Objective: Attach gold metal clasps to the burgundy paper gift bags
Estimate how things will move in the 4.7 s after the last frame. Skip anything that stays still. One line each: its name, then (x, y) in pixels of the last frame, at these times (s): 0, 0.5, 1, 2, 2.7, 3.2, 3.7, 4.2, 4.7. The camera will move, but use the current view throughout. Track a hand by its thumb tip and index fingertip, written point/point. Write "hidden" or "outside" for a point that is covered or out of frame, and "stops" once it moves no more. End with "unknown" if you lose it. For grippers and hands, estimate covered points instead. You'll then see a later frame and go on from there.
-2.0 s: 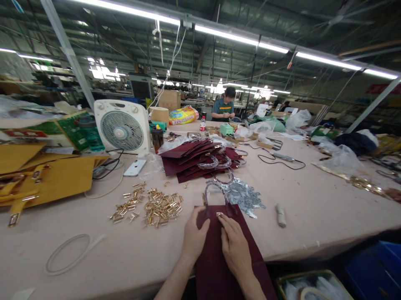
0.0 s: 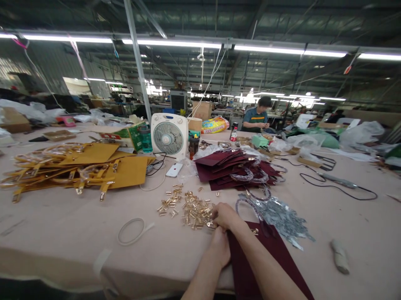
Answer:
burgundy bag panel with handle: hidden (267, 264) (274, 279) (268, 277) stops
gold metal clasp: hidden hidden (222, 210) (243, 229) (243, 229) (240, 230) stops
right hand: (218, 224)/(212, 221) (217, 222)/(211, 221) (223, 213)/(221, 210) (247, 234)/(244, 229) (244, 234)/(243, 228) (241, 234)/(239, 228) (240, 234)/(239, 229) (239, 235)/(238, 235) (241, 233)/(243, 236)

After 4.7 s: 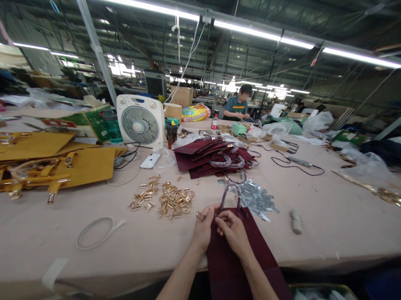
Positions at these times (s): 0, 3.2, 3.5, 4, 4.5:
left hand: (215, 208)/(220, 206) (203, 199)/(211, 198) (201, 199)/(213, 200) (204, 205)/(197, 197) (233, 205)/(240, 199)
right hand: (216, 218)/(219, 219) (217, 215)/(213, 209) (256, 219)/(252, 215) (258, 223)/(253, 220) (258, 222)/(253, 220)

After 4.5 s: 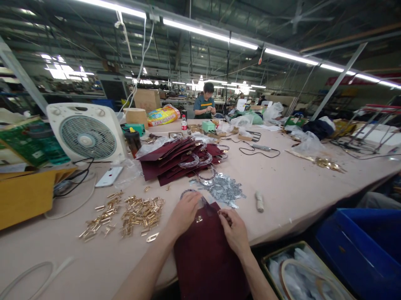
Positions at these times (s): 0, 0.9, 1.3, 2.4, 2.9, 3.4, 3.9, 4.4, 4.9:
left hand: (198, 204)/(205, 197) (217, 202)/(218, 201) (224, 199)/(229, 199) (214, 219)/(203, 210) (214, 219)/(203, 211) (214, 219)/(203, 210) (214, 219)/(204, 210) (213, 216)/(204, 211) (212, 216)/(204, 211)
right hand: (222, 214)/(219, 213) (218, 218)/(214, 216) (220, 212)/(216, 209) (219, 212)/(219, 210) (218, 214)/(217, 210) (220, 213)/(218, 211) (216, 215)/(215, 211) stops

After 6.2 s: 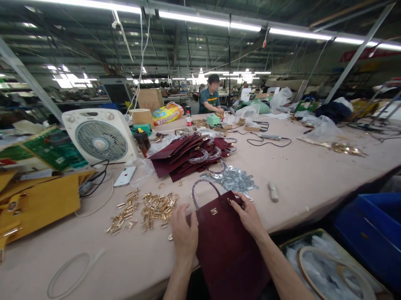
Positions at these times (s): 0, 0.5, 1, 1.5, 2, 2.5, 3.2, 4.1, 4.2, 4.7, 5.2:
burgundy bag panel with handle: (229, 248) (229, 246) (229, 245) (227, 245) (226, 243) (225, 245) (224, 238) (227, 252) (230, 254) (245, 260) (262, 267)
gold metal clasp: (229, 201) (230, 200) (230, 200) (230, 200) (235, 200) (236, 203) (234, 201) (248, 224) (254, 230) hidden hidden
left hand: (192, 212)/(190, 205) (209, 211)/(200, 214) (208, 209)/(200, 211) (183, 212)/(186, 204) (195, 213)/(187, 204) (200, 220)/(192, 206) (198, 216)/(186, 207) (238, 259)/(231, 234) (251, 271)/(240, 238) unknown
right hand: (232, 201)/(231, 194) (233, 202)/(234, 193) (234, 202)/(234, 193) (234, 202)/(236, 193) (240, 204)/(243, 196) (242, 207)/(245, 199) (241, 207)/(244, 194) (260, 236)/(269, 214) (267, 248)/(272, 231) unknown

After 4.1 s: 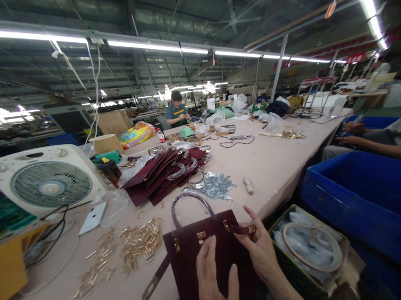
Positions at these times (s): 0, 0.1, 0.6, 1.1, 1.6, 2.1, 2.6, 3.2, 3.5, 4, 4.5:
burgundy bag panel with handle: (213, 260) (213, 261) (225, 261) (239, 260) (222, 270) (206, 262) (203, 258) (206, 259) stops
left hand: (224, 263)/(213, 241) (234, 268)/(218, 241) unknown
right hand: (236, 232)/(243, 209) (242, 241)/(245, 223) unknown

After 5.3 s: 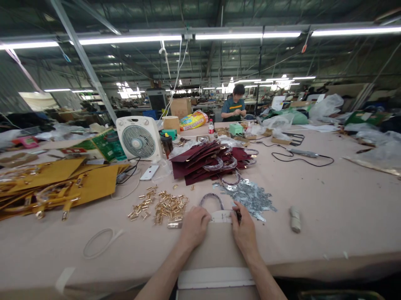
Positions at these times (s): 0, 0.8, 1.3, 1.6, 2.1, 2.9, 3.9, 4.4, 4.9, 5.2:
burgundy bag panel with handle: (214, 254) (219, 248) (225, 241) (222, 244) (216, 254) (214, 249) (211, 250) (214, 250) (213, 247) (214, 240)
silver metal backing plate: hidden hidden hidden hidden hidden (247, 210) (229, 218) (229, 217) (229, 214) (231, 217)
left hand: (209, 215)/(209, 220) (205, 214)/(209, 213) (205, 215)/(209, 214) (204, 216)/(208, 216) (204, 217)/(208, 213) (233, 221)/(230, 217) (235, 225)/(229, 213) (231, 222)/(229, 213) stops
right hand: (234, 213)/(235, 202) (239, 211)/(241, 200) (255, 211)/(254, 203) (269, 213)/(266, 208) (262, 217)/(260, 217) (249, 212)/(249, 211) (234, 217)/(233, 218) (231, 215)/(230, 216) (231, 214)/(230, 214) (268, 214)/(268, 211)

